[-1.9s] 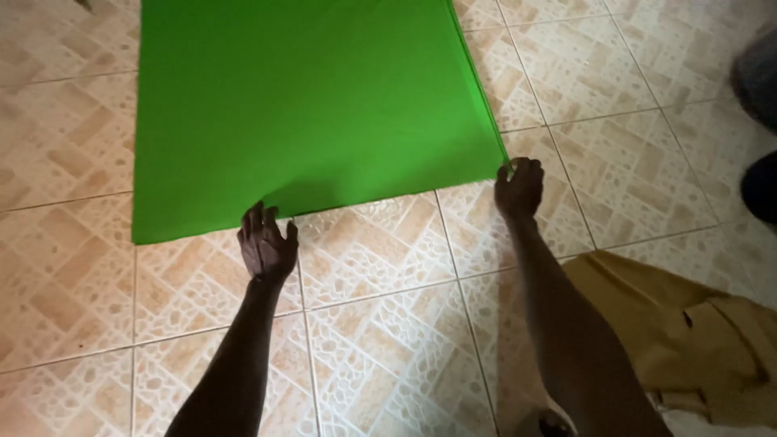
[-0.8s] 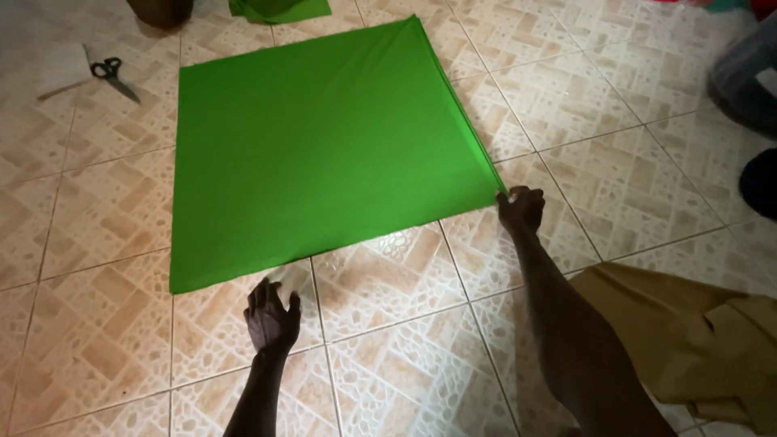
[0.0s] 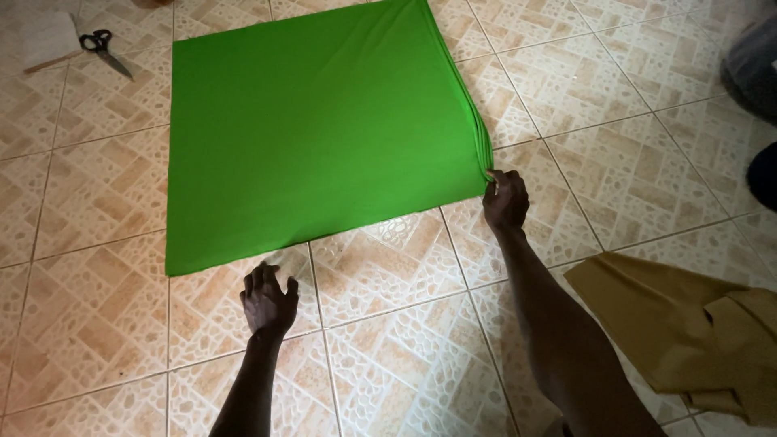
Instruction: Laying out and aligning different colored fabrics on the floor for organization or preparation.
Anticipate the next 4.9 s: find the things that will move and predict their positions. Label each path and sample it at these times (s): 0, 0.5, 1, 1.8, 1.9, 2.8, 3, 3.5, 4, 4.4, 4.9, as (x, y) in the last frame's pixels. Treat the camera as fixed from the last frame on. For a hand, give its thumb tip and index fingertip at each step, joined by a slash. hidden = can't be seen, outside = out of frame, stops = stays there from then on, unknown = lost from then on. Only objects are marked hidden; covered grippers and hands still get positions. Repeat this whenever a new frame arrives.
folded green fabric: (316, 127) (318, 128) (319, 126) (332, 125) (334, 123) (422, 92) (433, 90) (443, 95) (409, 88) (366, 111) (320, 116)
left hand: (293, 281)/(279, 269) (293, 281)/(279, 268) (293, 280)/(279, 267) (368, 255)/(365, 242) (404, 248)/(404, 236) (488, 161)/(477, 166) (489, 162)/(479, 166) (485, 166)/(475, 169) (480, 172)/(468, 173) (480, 176)/(470, 180) (501, 184)/(485, 186)
right hand: (491, 186)/(488, 175) (489, 186)/(483, 181) (490, 185)/(485, 181) (502, 184)/(503, 181) (499, 185)/(501, 182) (514, 168)/(523, 162) (516, 167)/(519, 161) (527, 163)/(528, 161) (516, 164)/(524, 158) (500, 177)/(513, 168) (502, 185)/(513, 172)

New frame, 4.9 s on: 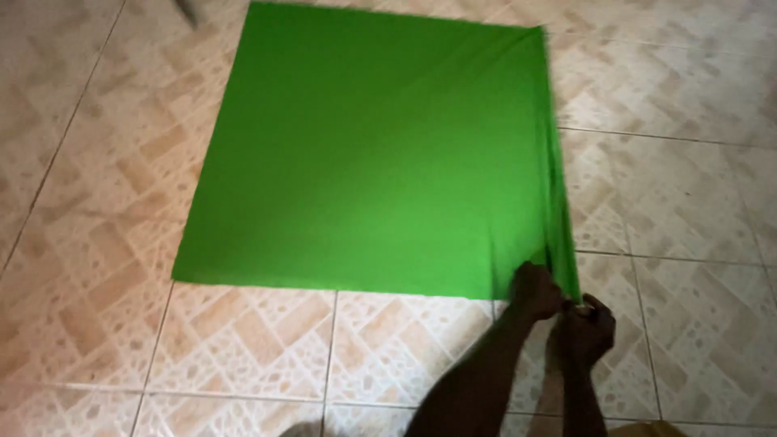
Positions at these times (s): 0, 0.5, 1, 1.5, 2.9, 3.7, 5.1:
folded green fabric: (386, 148) (375, 157) (389, 164) (393, 169) stops
left hand: (566, 298)/(544, 289) (554, 293)/(545, 291) (558, 299)/(539, 288) (553, 312)/(542, 305) (545, 299)/(540, 298) (540, 274)/(534, 270) (549, 271)/(537, 265)
right hand: (570, 305)/(587, 295) (566, 307)/(582, 300) (568, 309)/(578, 309) (568, 319)/(569, 316) (548, 301)/(567, 300) (563, 291)/(570, 285) (588, 294)/(585, 277)

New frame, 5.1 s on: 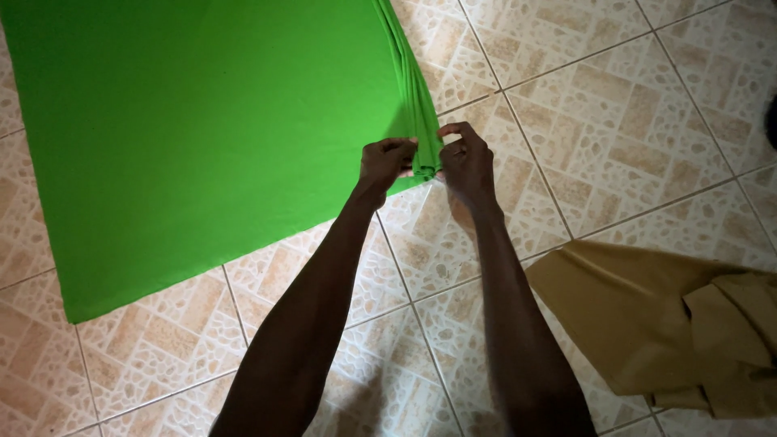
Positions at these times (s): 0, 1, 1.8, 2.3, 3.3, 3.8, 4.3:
folded green fabric: (212, 115) (211, 118) (225, 132) (224, 159) (224, 104) stops
left hand: (417, 145)/(411, 144) (415, 147)/(411, 143) (410, 134)/(414, 143) (424, 139)/(426, 142) (320, 224)/(329, 226) (332, 192)/(340, 201) (386, 202)/(392, 209)
right hand: (449, 152)/(440, 136) (415, 156)/(426, 151) (420, 158)/(425, 155) (461, 166)/(454, 156) (382, 193)/(383, 193) unknown

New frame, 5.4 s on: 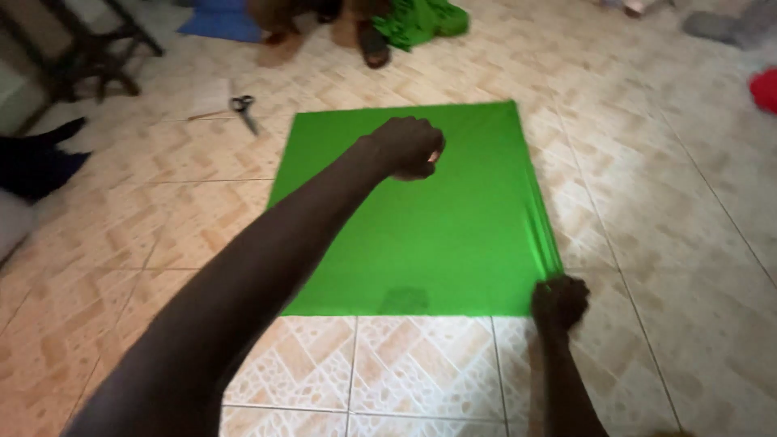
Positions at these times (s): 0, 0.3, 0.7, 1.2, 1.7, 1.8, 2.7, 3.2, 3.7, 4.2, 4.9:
left hand: (427, 167)/(427, 164) (287, 190)/(290, 163) (228, 193)/(221, 191) (244, 188)/(236, 187) (243, 187)/(236, 185) (241, 187)/(234, 186) (245, 191)/(238, 188) stops
right hand: (544, 285)/(551, 286) (559, 289)/(569, 291) (561, 291)/(566, 290) (559, 292)/(564, 292) (557, 294)/(565, 291) (557, 297)/(563, 292) (559, 294)/(567, 306) (561, 301)/(563, 303) (557, 308)/(564, 311) (567, 309)/(566, 309) (565, 310)/(568, 309)

